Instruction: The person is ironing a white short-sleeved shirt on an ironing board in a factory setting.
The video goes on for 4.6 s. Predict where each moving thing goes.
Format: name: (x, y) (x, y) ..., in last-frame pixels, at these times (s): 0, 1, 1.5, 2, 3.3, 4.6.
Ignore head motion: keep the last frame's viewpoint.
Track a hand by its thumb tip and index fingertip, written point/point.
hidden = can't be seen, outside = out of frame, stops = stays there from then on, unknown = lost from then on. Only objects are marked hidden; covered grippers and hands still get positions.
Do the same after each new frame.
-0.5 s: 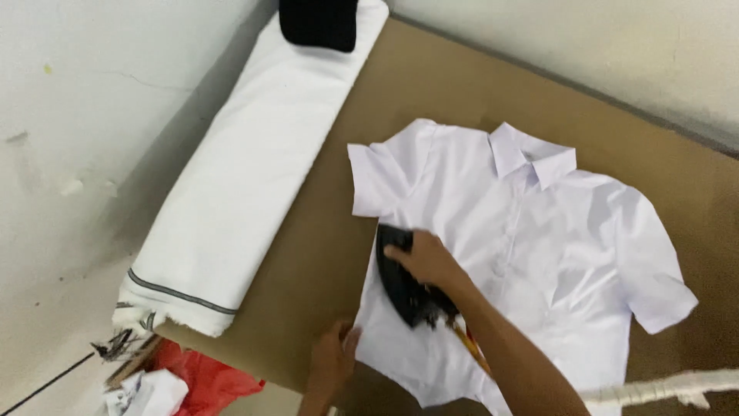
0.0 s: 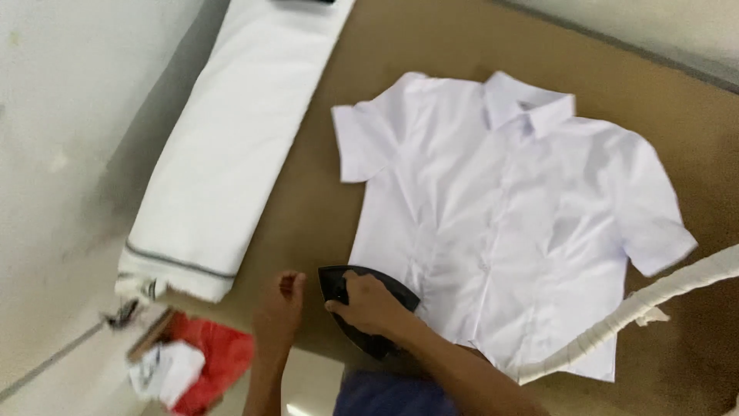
black steam iron: (369, 310) (430, 345) (575, 301) (568, 368) (710, 324) hidden
white short-sleeved shirt: (506, 225) (506, 225) (506, 225) (506, 225) (447, 346) outside
left hand: (304, 279)/(302, 278) (452, 217)/(455, 182) (541, 252)/(548, 244) (555, 274)/(568, 242) unknown
right hand: (328, 301)/(348, 292) (398, 348)/(413, 329) (554, 268)/(566, 286) (533, 367)/(543, 359) (565, 363)/(575, 345) outside

